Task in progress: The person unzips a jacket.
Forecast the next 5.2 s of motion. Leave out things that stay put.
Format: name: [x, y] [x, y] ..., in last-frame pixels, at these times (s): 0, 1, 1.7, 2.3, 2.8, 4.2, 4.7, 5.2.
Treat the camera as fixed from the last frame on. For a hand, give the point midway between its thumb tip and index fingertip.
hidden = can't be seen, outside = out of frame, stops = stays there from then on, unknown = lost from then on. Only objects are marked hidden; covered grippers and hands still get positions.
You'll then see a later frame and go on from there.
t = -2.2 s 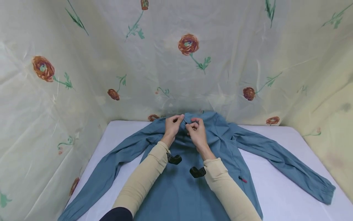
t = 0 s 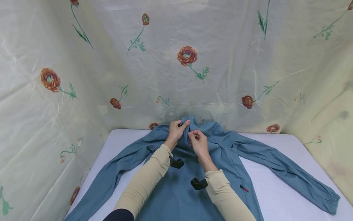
left hand: [191, 123] [190, 122] [191, 133] [192, 136] [192, 136] [194, 137] [190, 135] [188, 134]
right hand: [195, 131] [194, 134] [195, 143] [194, 149] stops

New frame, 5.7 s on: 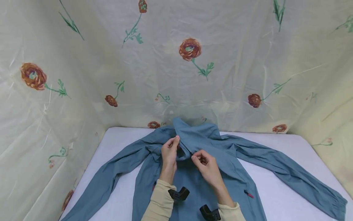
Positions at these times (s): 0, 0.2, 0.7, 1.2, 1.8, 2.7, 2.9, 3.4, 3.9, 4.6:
left hand: [186, 135] [183, 134] [179, 133] [195, 145] [189, 138] [194, 141] [192, 140] [195, 141] [193, 138] [186, 142]

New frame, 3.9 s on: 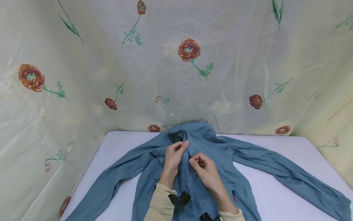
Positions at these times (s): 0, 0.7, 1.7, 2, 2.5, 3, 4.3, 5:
blue zip-up jacket: [190, 174] [189, 174] [184, 173] [183, 174] [186, 174] stops
left hand: [194, 140] [187, 145] [184, 142] [184, 140] [186, 149] [191, 151] [188, 149] [187, 148]
right hand: [196, 157] [195, 158] [190, 163] [189, 165] [192, 161] [194, 161] [194, 172] [193, 176]

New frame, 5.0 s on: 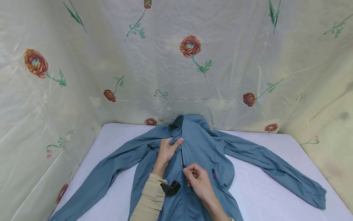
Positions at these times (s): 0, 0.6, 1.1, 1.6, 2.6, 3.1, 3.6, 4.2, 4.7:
left hand: [184, 141] [182, 139] [179, 133] unknown

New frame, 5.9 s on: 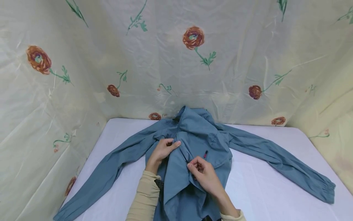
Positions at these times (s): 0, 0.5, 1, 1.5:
left hand: [182, 143] [178, 142] [177, 141] [184, 135]

